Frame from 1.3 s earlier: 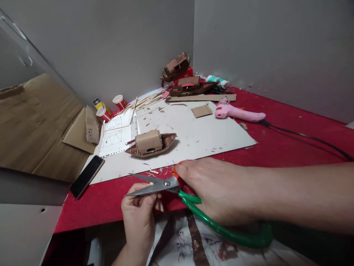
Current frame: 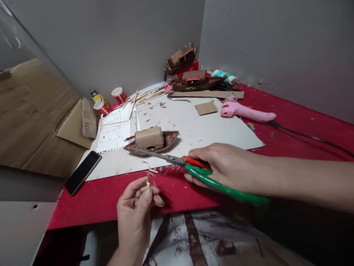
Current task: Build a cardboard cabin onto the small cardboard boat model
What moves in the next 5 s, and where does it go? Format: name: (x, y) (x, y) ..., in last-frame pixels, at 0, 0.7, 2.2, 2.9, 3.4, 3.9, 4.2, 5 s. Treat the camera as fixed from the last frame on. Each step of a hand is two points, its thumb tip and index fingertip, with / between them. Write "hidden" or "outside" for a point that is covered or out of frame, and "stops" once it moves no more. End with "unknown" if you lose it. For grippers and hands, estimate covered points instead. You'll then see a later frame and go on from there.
scissors with orange and green handles: (178, 161) (183, 178) (181, 168) (187, 175) (189, 171) (185, 172) stops
tiny wooden stick piece: (148, 185) (152, 175) hidden (156, 184) (153, 175) (154, 174) (153, 173) (156, 177)
left hand: (151, 190)/(147, 182) (156, 180)/(154, 179) (154, 183)/(152, 179) (157, 186)/(157, 190) (154, 185)/(151, 179) (158, 184)/(153, 177) (159, 182)/(153, 174) (160, 181)/(155, 176)
right hand: (188, 172)/(197, 173) (186, 198)/(197, 181) (188, 183)/(192, 162) (193, 189)/(202, 174) (194, 191)/(203, 171) (188, 194)/(198, 172) (188, 189)/(196, 169) (189, 192)/(203, 176)

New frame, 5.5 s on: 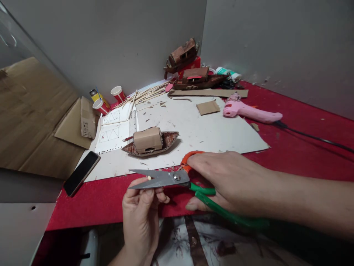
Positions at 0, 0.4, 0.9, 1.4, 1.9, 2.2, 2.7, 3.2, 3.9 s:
scissors with orange and green handles: (183, 177) (183, 179) (183, 184) (184, 188) (184, 194) (183, 191) (198, 158) (189, 179) (192, 178)
tiny wooden stick piece: (149, 178) (150, 179) (148, 183) (155, 189) (157, 197) (161, 199) (152, 184) (157, 183) (160, 176)
left hand: (155, 187)/(149, 182) (155, 187)/(151, 183) (156, 191)/(153, 191) (160, 196)/(159, 197) (162, 207)/(162, 206) (161, 204)/(162, 203) (154, 186)/(153, 183) (156, 185)/(157, 195) (161, 179)/(160, 187)
right hand: (185, 203)/(196, 179) (184, 203)/(199, 184) (186, 200)/(197, 187) (190, 205)/(200, 194) (191, 213)/(198, 197) (191, 205)/(206, 199) (199, 177)/(213, 168) (192, 200)/(200, 180) (193, 188)/(207, 181)

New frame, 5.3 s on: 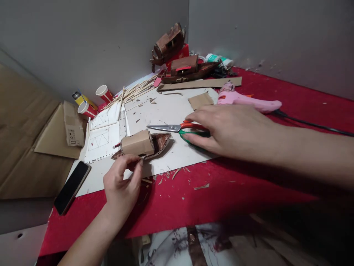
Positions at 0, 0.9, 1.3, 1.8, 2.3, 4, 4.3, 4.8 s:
pink hot glue gun: (245, 101) (245, 101) (245, 101) (245, 101) (245, 101) (199, 169) (181, 166) (179, 166)
tiny wooden stick piece: (141, 160) (142, 156) (142, 157) (142, 157) (129, 157) (116, 156) stops
left hand: (139, 163)/(139, 161) (139, 161)/(141, 157) (139, 164)/(142, 158) (138, 164)/(140, 159) (129, 160)/(125, 157) (119, 154)/(116, 155) stops

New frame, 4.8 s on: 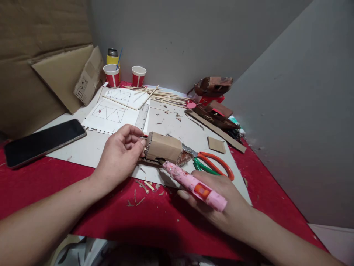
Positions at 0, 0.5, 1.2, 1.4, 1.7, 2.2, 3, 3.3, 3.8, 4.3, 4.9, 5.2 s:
pink hot glue gun: (195, 185) (196, 185) (211, 183) (211, 183) (207, 180) (207, 180) (223, 187) (220, 184) (214, 179) (214, 179) (239, 156) (238, 165)
tiny wooden stick piece: (144, 140) (144, 140) (144, 139) (144, 140) (144, 140) (144, 140) (144, 140) (145, 140) (145, 140) (144, 139) (167, 158) (171, 162)
left hand: (148, 141)/(145, 138) (149, 141)/(145, 137) (150, 140)/(145, 136) (150, 141)/(145, 137) (149, 142)/(145, 138) (149, 141)/(146, 138) (149, 141)/(145, 137) (149, 141)/(145, 137) (150, 141)/(145, 138) (150, 139)/(143, 136) (164, 159)/(164, 160) (162, 166)/(173, 158)
right hand: (180, 191)/(176, 183) (181, 192)/(174, 183) (193, 198)/(190, 202) (190, 196)/(187, 198) (184, 185)/(170, 172) (186, 186)/(171, 168) (204, 197)/(208, 224) (220, 191)/(219, 212) (201, 182)/(214, 209) (195, 181)/(202, 205) (225, 160)/(241, 164) (234, 173)/(247, 169)

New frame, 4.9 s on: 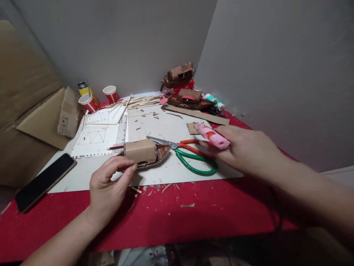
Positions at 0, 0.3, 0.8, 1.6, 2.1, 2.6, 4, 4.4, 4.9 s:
pink hot glue gun: (213, 137) (217, 145) (220, 148) stops
tiny wooden stick piece: (136, 165) (140, 167) (161, 180) (144, 165) (152, 162) (154, 160) (151, 161) stops
small cardboard boat with tan cabin: (142, 154) (142, 154) (142, 154) (145, 155) (153, 153) (153, 152) (157, 151) stops
left hand: (134, 166)/(133, 167) (135, 172)/(137, 164) (159, 180)/(147, 162) (132, 169)/(114, 140) (138, 169)/(122, 140) (140, 162)/(141, 136) (148, 161)/(151, 137) stops
right hand: (199, 146)/(213, 145) (211, 155)/(222, 147) (164, 187)/(162, 187) (149, 165)/(145, 166) (157, 161)/(156, 163) (159, 159)/(158, 161) (156, 160)/(155, 163) (154, 160)/(154, 164) (155, 163)/(151, 162)

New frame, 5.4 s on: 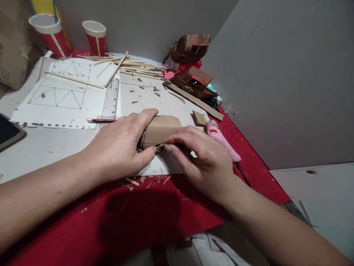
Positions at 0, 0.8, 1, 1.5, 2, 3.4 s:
left hand: (152, 145)/(156, 114) (152, 147)/(157, 116) (151, 147)/(156, 117) (153, 146)/(155, 116) (153, 145)/(156, 115) (94, 149)/(88, 127)
right hand: (168, 143)/(165, 148) (169, 144)/(166, 148) (168, 144)/(164, 149) (168, 146)/(163, 151) (169, 146)/(166, 145) (303, 161)/(286, 149)

